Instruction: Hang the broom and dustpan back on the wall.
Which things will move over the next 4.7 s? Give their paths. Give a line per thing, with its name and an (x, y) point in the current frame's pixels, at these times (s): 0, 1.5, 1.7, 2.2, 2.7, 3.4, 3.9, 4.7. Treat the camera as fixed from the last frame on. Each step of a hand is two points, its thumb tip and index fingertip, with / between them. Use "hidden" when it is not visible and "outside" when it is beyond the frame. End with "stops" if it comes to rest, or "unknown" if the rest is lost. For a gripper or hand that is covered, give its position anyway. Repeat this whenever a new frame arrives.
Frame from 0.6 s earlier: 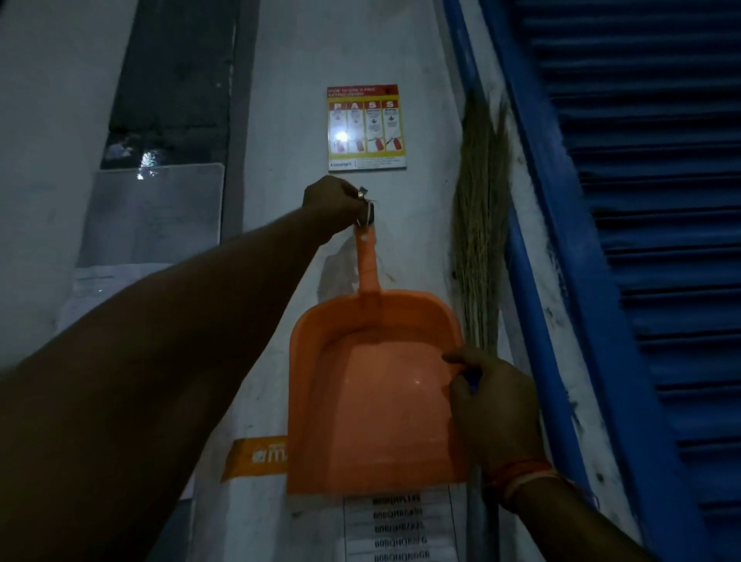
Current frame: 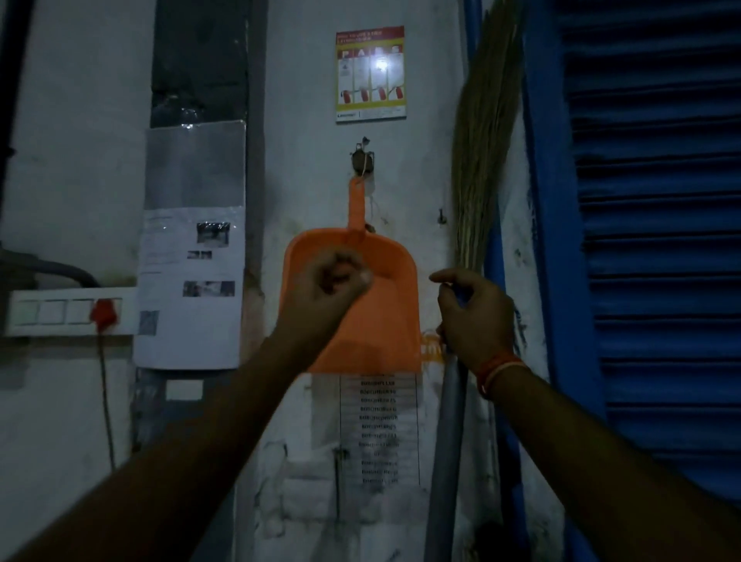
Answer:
grass broom with grey and purple handle: (465, 290) (298, 399) (270, 394) (276, 385) (296, 417) (345, 395) (339, 410) (396, 382)
left hand: (365, 275)/(365, 269) (257, 424)/(282, 430) (206, 406)/(228, 390) (250, 361)/(255, 326) (304, 387)/(319, 364) (312, 425)/(327, 426) (341, 257)/(360, 238) (410, 309)/(440, 294)
right hand: (449, 287)/(435, 278) (345, 409)/(332, 420) (328, 426)/(309, 436) (333, 457)/(307, 472) (378, 414)/(350, 414) (335, 337)/(324, 312) (325, 387)/(312, 366) (405, 215)/(377, 209)

